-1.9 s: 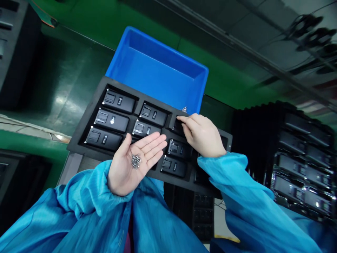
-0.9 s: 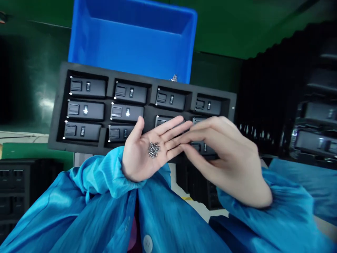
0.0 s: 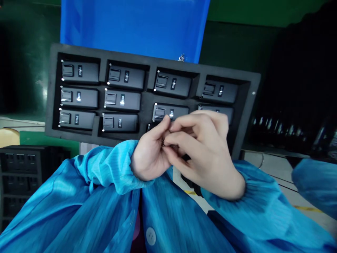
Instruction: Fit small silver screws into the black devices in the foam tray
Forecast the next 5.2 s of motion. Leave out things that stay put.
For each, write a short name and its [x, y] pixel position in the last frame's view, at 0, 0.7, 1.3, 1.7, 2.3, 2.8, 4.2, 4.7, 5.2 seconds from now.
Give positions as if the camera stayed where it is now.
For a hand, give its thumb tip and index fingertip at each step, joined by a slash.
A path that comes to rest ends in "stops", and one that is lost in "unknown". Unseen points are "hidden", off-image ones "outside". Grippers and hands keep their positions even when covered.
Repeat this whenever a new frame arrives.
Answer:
handful of small silver screws: [162, 145] [160, 144] [162, 145] [142, 133] [140, 134] [148, 138] [149, 138] [141, 137] [142, 137]
small silver screw: hidden [168, 133] [179, 137] [201, 132] [205, 128] [209, 125] [192, 144] hidden hidden
left hand: [165, 120]/[190, 115] [155, 115]/[192, 113] [158, 117]/[193, 115] [136, 104]/[159, 100] [133, 103]/[157, 99] [142, 108]/[174, 107] [142, 111]/[171, 106] [136, 110]/[159, 104] [133, 113]/[158, 104]
right hand: [167, 140]/[166, 144] [174, 133]/[173, 134] [185, 135]/[184, 140] [209, 132]/[207, 136] [201, 124]/[202, 130] [208, 125]/[210, 128] [194, 143]/[192, 144] [204, 146]/[199, 150] [197, 147]/[198, 155]

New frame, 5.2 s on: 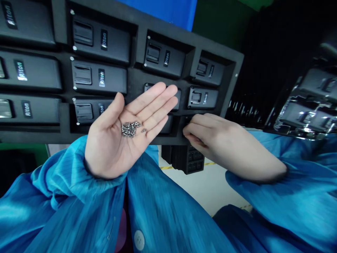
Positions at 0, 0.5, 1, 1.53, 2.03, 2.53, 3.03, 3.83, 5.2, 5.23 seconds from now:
handful of small silver screws: [130, 129] [130, 128] [134, 126] [167, 128] [170, 127] [155, 124] [147, 121] [156, 125] stops
left hand: [116, 98]/[146, 86] [119, 98]/[146, 88] [127, 90]/[154, 86] [168, 90]/[201, 95] [166, 105]/[211, 103] [152, 90]/[181, 93] [142, 84]/[169, 88] [155, 89]/[189, 87] [155, 98]/[190, 98] [156, 98]/[190, 100]
right hand: [188, 133]/[187, 140] [190, 132]/[190, 127] [200, 127]/[207, 123] [211, 124]/[211, 127] [178, 119]/[177, 123] unknown

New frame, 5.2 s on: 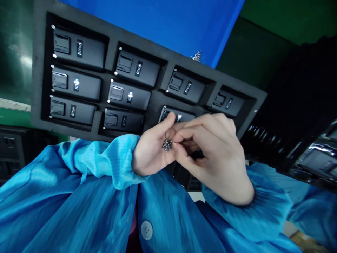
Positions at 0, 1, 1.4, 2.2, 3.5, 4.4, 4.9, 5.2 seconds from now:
handful of small silver screws: [167, 145] [159, 136] [158, 136] [159, 137] [155, 137] [163, 140] stops
small silver screw: [173, 141] [210, 111] hidden hidden hidden hidden hidden hidden
left hand: [172, 118]/[200, 132] [165, 109]/[198, 118] [165, 109]/[196, 117] [164, 109]/[197, 118] [162, 108]/[192, 114] [165, 101]/[206, 112] [164, 102]/[212, 106] [169, 110]/[211, 115]
right hand: [177, 138]/[177, 143] [221, 111]/[214, 113] [216, 112]/[210, 114] [219, 125]/[216, 115] [218, 109]/[226, 95] [190, 137]/[191, 141] [178, 135]/[180, 135] [179, 134]/[181, 137]

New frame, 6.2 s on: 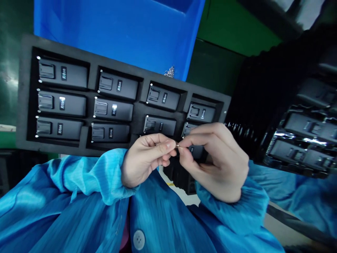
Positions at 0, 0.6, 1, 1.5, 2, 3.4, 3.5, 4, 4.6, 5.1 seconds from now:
handful of small silver screws: hidden [143, 148] [142, 148] [142, 149] [141, 148] [134, 148] [134, 149] [132, 147] hidden hidden
small silver screw: [177, 145] [188, 122] [187, 121] [187, 121] [186, 121] hidden hidden [175, 123] [173, 140] [157, 142]
left hand: [183, 138]/[174, 149] [155, 119]/[168, 136] [149, 122]/[168, 135] [148, 124]/[167, 135] [149, 124]/[168, 135] [142, 123]/[159, 135] [143, 124]/[159, 136] [141, 125]/[156, 133] [166, 136]/[168, 142] [162, 134]/[154, 147]
right hand: [185, 140]/[186, 147] [197, 119]/[191, 122] [193, 117]/[189, 122] [193, 119]/[190, 123] [191, 119]/[189, 123] [181, 120]/[176, 131] [181, 119]/[175, 128] [179, 120]/[178, 123] [178, 135]/[178, 141] [161, 139]/[161, 147]

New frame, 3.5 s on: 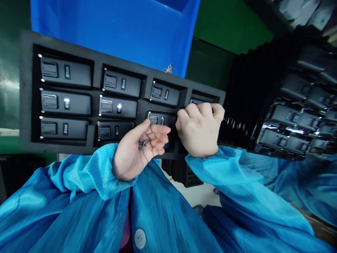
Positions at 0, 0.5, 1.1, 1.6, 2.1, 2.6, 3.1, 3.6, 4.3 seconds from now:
handful of small silver screws: [143, 144] [140, 143] hidden hidden hidden hidden [146, 143] [143, 145] [151, 147]
small silver screw: hidden [177, 119] [180, 134] [167, 136] [169, 141] [199, 115] [187, 115] hidden hidden
left hand: [149, 120]/[168, 130] [147, 121]/[165, 128] [176, 129]/[176, 135] [174, 127]/[164, 141] [180, 129]/[161, 146] [175, 119]/[165, 141] [156, 114]/[163, 138] [138, 114]/[179, 118] [141, 116]/[176, 122]
right hand: [183, 114]/[177, 124] [181, 115]/[180, 118] [184, 129]/[184, 135] [170, 133]/[170, 140] [172, 138]/[175, 143] [202, 117]/[202, 120] [196, 114]/[192, 118] [190, 114]/[197, 109] [168, 133]/[164, 141]

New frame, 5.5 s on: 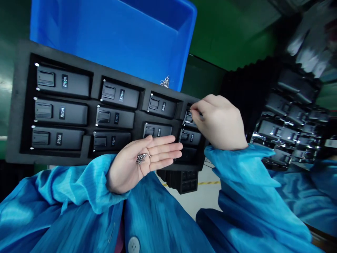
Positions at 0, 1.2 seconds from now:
left hand: [153, 134]/[176, 138] [116, 134]/[103, 166]
right hand: [194, 109]/[190, 114] [214, 126]/[201, 118]

